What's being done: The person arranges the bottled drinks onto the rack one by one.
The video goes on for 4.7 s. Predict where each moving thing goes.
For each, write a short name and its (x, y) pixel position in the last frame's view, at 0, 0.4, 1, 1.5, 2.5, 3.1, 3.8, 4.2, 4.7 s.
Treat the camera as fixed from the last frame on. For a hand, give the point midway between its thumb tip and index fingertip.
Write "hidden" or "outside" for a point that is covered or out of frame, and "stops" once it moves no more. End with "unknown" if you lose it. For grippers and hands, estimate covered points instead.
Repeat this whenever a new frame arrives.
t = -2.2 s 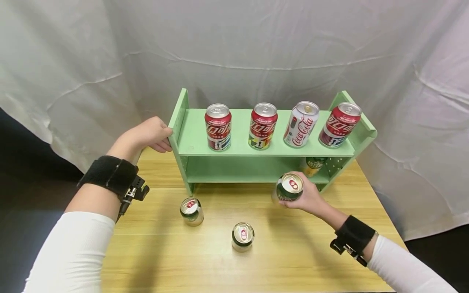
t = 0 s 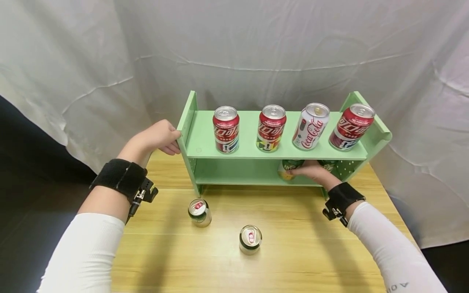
green and yellow drink can: (250, 239) (250, 239) (250, 239) (250, 239) (250, 239) (250, 239) (249, 237) (251, 224) (261, 201)
right hand: (294, 158) (293, 160) (294, 169) (286, 185) (246, 237) (247, 239) (246, 237) (249, 223) (258, 201)

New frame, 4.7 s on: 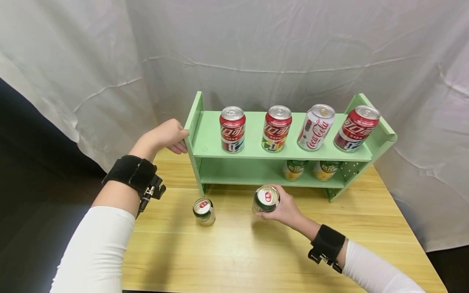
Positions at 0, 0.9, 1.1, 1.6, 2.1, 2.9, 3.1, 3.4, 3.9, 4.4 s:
green and yellow drink can: (265, 200) (265, 174) (264, 173) (261, 171) stops
right hand: (263, 201) (263, 174) (261, 170) (261, 163) (262, 158) (263, 159) (263, 163) (267, 168) (266, 185) (251, 198)

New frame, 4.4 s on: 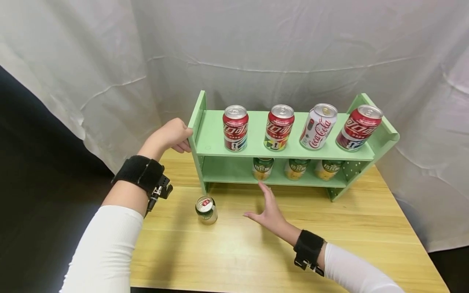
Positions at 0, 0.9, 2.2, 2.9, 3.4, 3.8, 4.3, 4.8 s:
green and yellow drink can: (207, 210) (207, 210) (206, 209) (217, 206) (226, 185) (226, 174) (226, 169) (228, 167)
right hand: (253, 197) (218, 204) (205, 209) (216, 205) (225, 184) (227, 174) (229, 162) (231, 158)

